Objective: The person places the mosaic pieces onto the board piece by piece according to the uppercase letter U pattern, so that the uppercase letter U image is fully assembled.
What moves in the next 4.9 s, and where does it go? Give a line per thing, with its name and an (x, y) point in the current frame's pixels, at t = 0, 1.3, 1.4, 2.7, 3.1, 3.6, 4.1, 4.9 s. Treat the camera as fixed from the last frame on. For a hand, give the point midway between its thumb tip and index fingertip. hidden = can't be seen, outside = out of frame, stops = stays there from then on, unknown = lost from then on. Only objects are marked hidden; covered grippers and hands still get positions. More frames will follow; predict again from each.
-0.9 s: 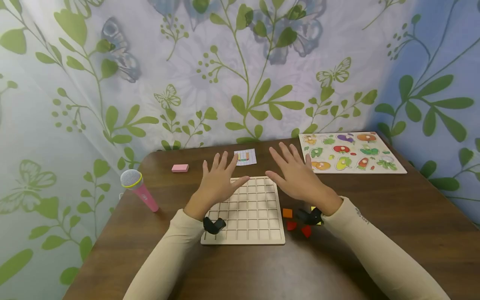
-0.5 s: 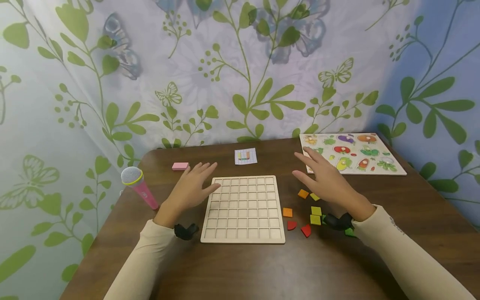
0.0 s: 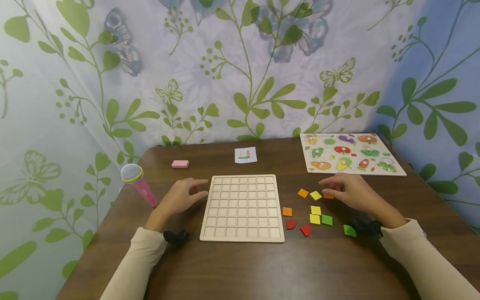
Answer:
yellow square mosaic tile: (316, 195) (316, 195) (316, 195) (313, 191) (304, 188) (293, 185) (273, 193) (254, 185)
left hand: (211, 188) (215, 206) (215, 206) (216, 202) stops
right hand: (326, 189) (322, 196) (321, 196) (319, 192) (310, 190) (299, 188) (278, 194) (258, 187)

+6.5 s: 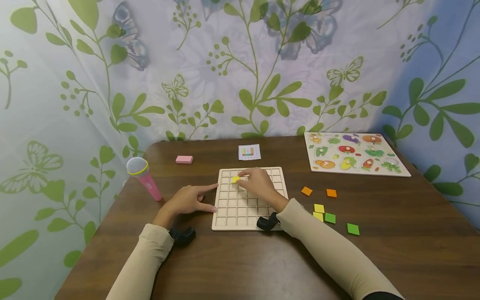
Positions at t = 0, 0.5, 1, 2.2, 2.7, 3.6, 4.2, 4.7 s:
right hand: (240, 179) (237, 178) (237, 179) (237, 178) (239, 169) (309, 188) (325, 210) (325, 211)

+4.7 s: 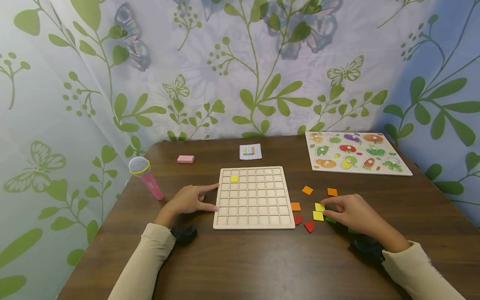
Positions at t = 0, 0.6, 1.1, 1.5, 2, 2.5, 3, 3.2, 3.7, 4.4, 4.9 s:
yellow square mosaic tile: (319, 207) (319, 207) (318, 208) (318, 207) (317, 205) (313, 206) (309, 202) (307, 201) (297, 201) (282, 200) (274, 198)
right hand: (326, 210) (325, 210) (324, 211) (324, 211) (323, 209) (319, 210) (313, 206) (312, 205) (302, 206) (287, 204) (278, 200)

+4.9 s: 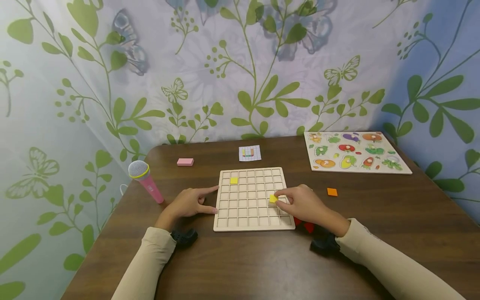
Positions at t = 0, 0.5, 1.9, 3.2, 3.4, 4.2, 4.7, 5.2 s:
yellow square mosaic tile: (274, 199) (265, 199) (236, 193) (233, 187) stops
right hand: (278, 201) (270, 201) (241, 194) (237, 188) (237, 188) (243, 190) (263, 187) (280, 187)

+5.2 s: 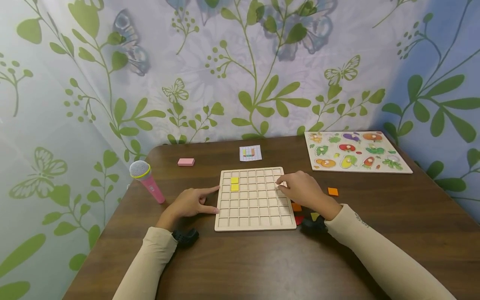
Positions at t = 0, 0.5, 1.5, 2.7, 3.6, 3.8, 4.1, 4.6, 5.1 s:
yellow square mosaic tile: (315, 216) (315, 216) (315, 216) (316, 217) (316, 214) (315, 213) (314, 213) (310, 213) (302, 218)
right hand: (281, 187) (302, 191) (322, 216) (321, 220) (322, 218) (322, 217) (320, 217) (317, 217) (308, 221)

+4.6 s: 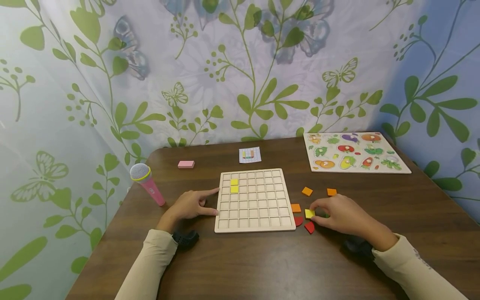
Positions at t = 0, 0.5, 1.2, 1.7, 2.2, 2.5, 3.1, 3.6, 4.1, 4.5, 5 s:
yellow square mosaic tile: (309, 213) (301, 218) (294, 217) (290, 216) (286, 214) (277, 210) (260, 208) (250, 202) (245, 200) (240, 199) (233, 195)
right hand: (316, 218) (307, 222) (300, 221) (295, 220) (291, 217) (283, 213) (264, 209) (255, 204) (249, 202) (243, 200) (238, 196)

